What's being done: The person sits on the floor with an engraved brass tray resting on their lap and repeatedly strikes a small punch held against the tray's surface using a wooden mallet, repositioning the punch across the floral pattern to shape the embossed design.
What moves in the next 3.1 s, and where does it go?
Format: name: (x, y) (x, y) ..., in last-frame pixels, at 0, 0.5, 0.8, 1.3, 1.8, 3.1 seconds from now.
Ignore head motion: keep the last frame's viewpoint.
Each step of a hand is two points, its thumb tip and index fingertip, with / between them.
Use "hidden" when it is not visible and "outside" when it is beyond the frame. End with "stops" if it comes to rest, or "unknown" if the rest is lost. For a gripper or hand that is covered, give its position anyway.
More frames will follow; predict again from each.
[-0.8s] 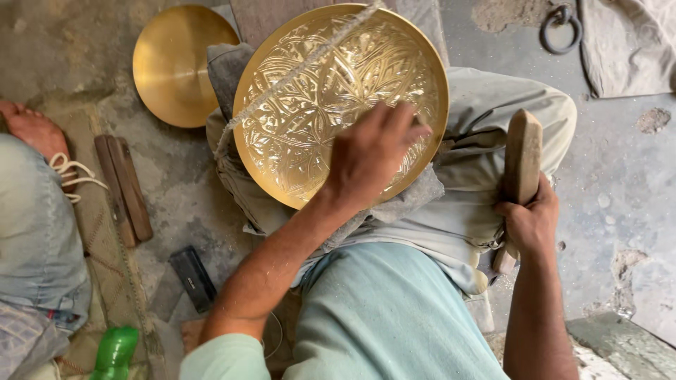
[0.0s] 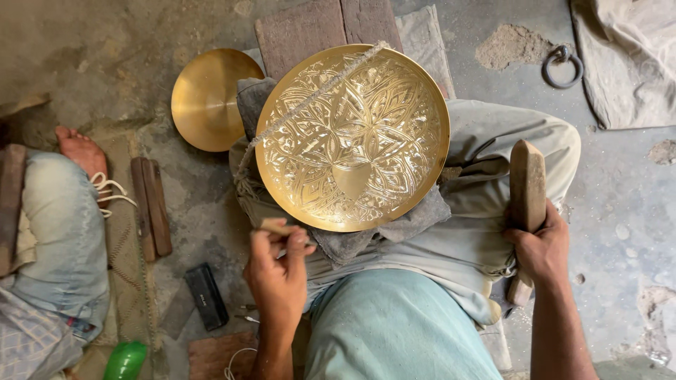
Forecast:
wooden mallet: (526, 216) (532, 192) (487, 141) (427, 137) (434, 148) (427, 125)
small metal punch: (281, 229) (356, 190) (364, 189) hidden hidden (374, 188)
left hand: (297, 233)/(288, 226) (375, 192)/(364, 194) (380, 194)/(366, 194) (384, 192)/(368, 192) (385, 194)/(371, 185) (388, 193)/(373, 193)
right hand: (506, 229)/(515, 208) (509, 219)/(526, 187) (497, 150)/(496, 117) (459, 140)/(432, 112) (462, 140)/(427, 114) (469, 130)/(431, 103)

